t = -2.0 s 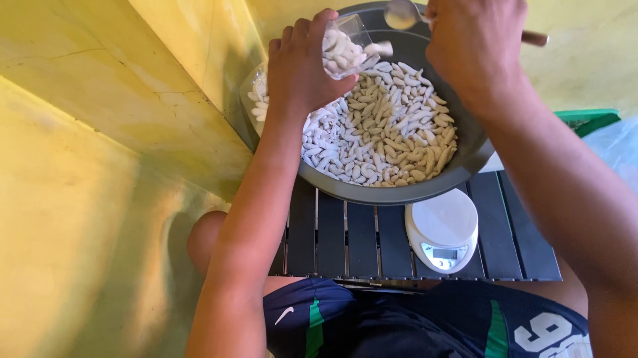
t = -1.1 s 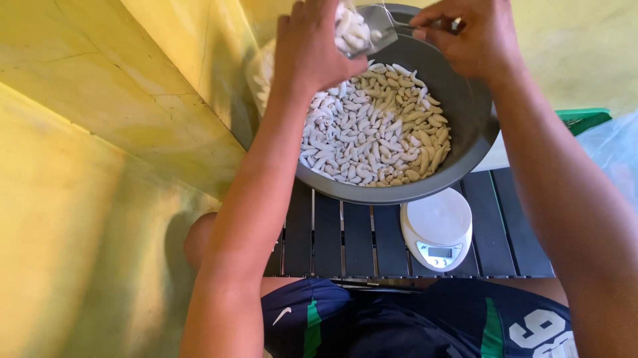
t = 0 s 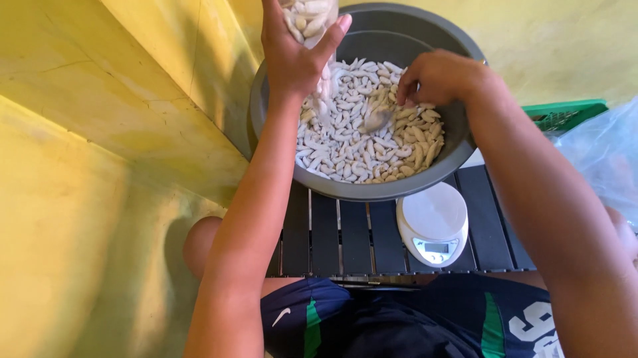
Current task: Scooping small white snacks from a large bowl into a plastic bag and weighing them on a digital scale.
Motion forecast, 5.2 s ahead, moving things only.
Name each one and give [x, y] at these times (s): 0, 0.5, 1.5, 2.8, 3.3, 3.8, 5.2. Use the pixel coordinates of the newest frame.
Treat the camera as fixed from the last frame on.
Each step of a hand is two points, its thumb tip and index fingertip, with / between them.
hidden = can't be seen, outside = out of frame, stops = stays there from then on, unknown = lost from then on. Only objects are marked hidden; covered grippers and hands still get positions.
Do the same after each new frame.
clear plastic zip bag of white snacks: [312, 40] [318, 41] [343, 57] [350, 58] [364, 61] [354, 69] [344, 67]
left hand: [345, 19]/outside [325, 3]/outside [362, 62]/[336, 15] [354, 50]/[342, 30] [323, 22]/[343, 3] [297, 21]/[318, 23] [315, 13]/outside
right hand: [412, 101]/[402, 104] [338, 106]/[339, 34] [374, 35]/[378, 42] [388, 24]/[390, 26] [399, 16]/[392, 6] [398, 14]/[402, 8] [366, 53]/[374, 55]

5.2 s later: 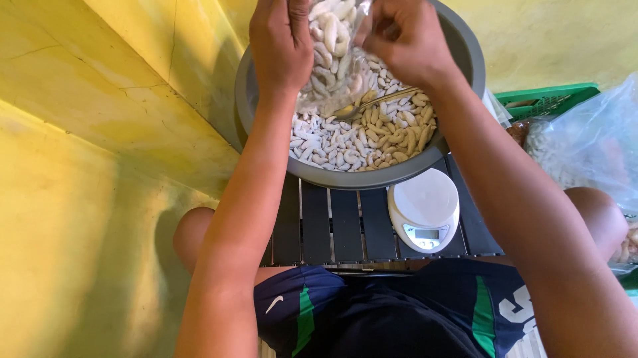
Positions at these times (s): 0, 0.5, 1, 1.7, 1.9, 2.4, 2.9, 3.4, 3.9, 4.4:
clear plastic zip bag of white snacks: [332, 52] [354, 59] [350, 65] [350, 50] [351, 50] [346, 51] [342, 53] [344, 54] [349, 61] [308, 48]
left hand: outside [313, 3]/[328, 16] [321, 7]/[343, 8] [365, 60]/[349, 17] [360, 67]/[348, 29] [363, 56]/[345, 15] [361, 62]/outside [359, 65]/outside [389, 81]/outside [336, 35]/outside
right hand: [355, 37]/[362, 39] [402, 1]/[397, 22] [385, 15]/[379, 16] [351, 60]/[359, 18] [353, 89]/[351, 15] [354, 75]/[343, 39] [349, 76]/[357, 5] [393, 8]/outside [342, 32]/[370, 38] [382, 83]/[390, 70]

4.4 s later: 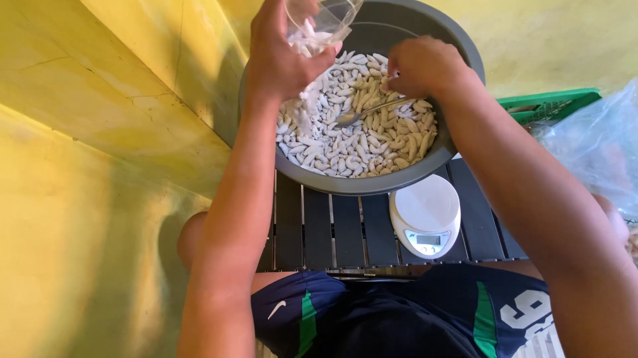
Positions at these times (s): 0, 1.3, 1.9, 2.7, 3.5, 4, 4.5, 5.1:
clear plastic zip bag of white snacks: [311, 55] [510, 175] [448, 176] [450, 178] [450, 178] [464, 177] [456, 175] [455, 170]
left hand: [338, 42]/[309, 7] [542, 218]/[523, 165] [414, 210]/[404, 185] [409, 213]/[403, 193] [398, 209]/[400, 202] [413, 227]/[410, 199] [412, 214]/[409, 197] [413, 216]/[405, 198]
right hand: [384, 87]/[392, 75] [476, 226]/[483, 187] [433, 217]/[474, 175] [430, 226]/[474, 180] [429, 227]/[471, 175] [448, 220]/[483, 185] [449, 221]/[485, 179] [462, 222]/[500, 175]

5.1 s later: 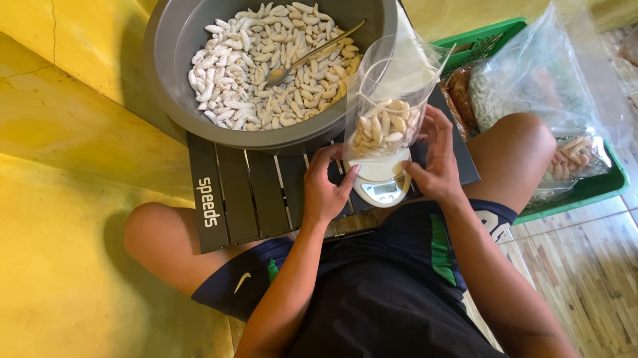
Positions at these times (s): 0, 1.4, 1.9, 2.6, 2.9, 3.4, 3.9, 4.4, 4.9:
clear plastic zip bag of white snacks: [387, 109] [384, 110] [384, 110] [380, 128] [364, 197] [302, 184] [186, 46] [188, 21] [204, 17]
long metal spoon: [314, 53] [314, 53] [314, 53] [314, 53] [314, 53] [314, 53] [314, 53] [307, 51] outside
left hand: [356, 163]/[344, 148] [350, 162]/[337, 139] [350, 163]/[336, 138] [392, 186]/[342, 133] [413, 221]/[331, 144] [344, 184]/[284, 123] [211, 66]/outside [205, 47]/outside [239, 37]/outside
right hand: [404, 161]/[428, 106] [414, 162]/[437, 103] [412, 162]/[437, 104] [368, 162]/[405, 104] [341, 211]/[361, 157] [309, 234]/[312, 164] [301, 15]/outside [326, 47]/[324, 53] outside

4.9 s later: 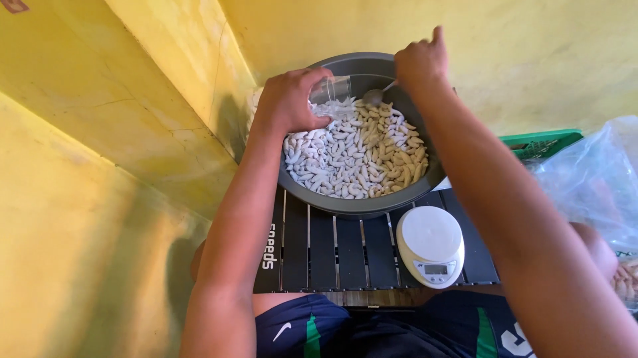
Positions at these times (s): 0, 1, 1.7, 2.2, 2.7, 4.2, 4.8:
clear plastic zip bag of white snacks: [309, 102] [326, 120] [322, 117] [315, 106] [321, 115] stops
long metal spoon: [397, 81] [382, 143] [379, 160] [395, 116] [380, 92] [386, 135] [393, 123]
left hand: [332, 120]/[333, 77] [356, 138]/[358, 97] [354, 132]/[353, 92] [345, 121]/[343, 79] [354, 139]/[353, 91] [351, 127]/[346, 92] [349, 128]/[345, 94]
right hand: [392, 84]/[411, 72] [379, 143]/[390, 134] [371, 165]/[377, 163] [387, 115]/[405, 118] [375, 90]/[379, 91] [379, 134]/[385, 134] [397, 124]/[388, 133]

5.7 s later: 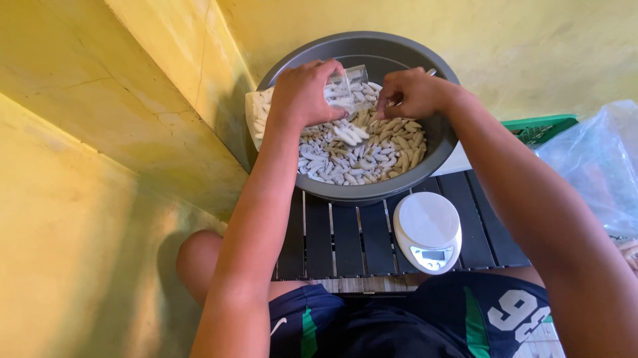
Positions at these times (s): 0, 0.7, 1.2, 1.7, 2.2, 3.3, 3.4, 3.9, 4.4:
clear plastic zip bag of white snacks: [309, 101] [307, 102] [308, 105] [308, 104] [308, 104] [303, 102] [301, 100] [297, 96] [299, 95]
long metal spoon: [383, 109] [385, 71] [408, 85] [390, 122] [379, 144] [403, 65] [370, 67] [411, 58] [375, 111]
left hand: [347, 114]/[342, 77] [349, 117]/[343, 73] [346, 115]/[340, 72] [346, 111]/[340, 71] [348, 112]/[339, 71] [345, 112]/[335, 66] [344, 112]/[336, 64] [339, 100]/[327, 60] [338, 99]/[326, 61]
right hand: [376, 117]/[381, 113] [361, 73]/[370, 69] [403, 90]/[413, 93] [382, 130]/[380, 130] [373, 153]/[370, 154] [381, 67]/[390, 67] [364, 71]/[371, 78] [406, 53]/[404, 53] [373, 112]/[370, 114]

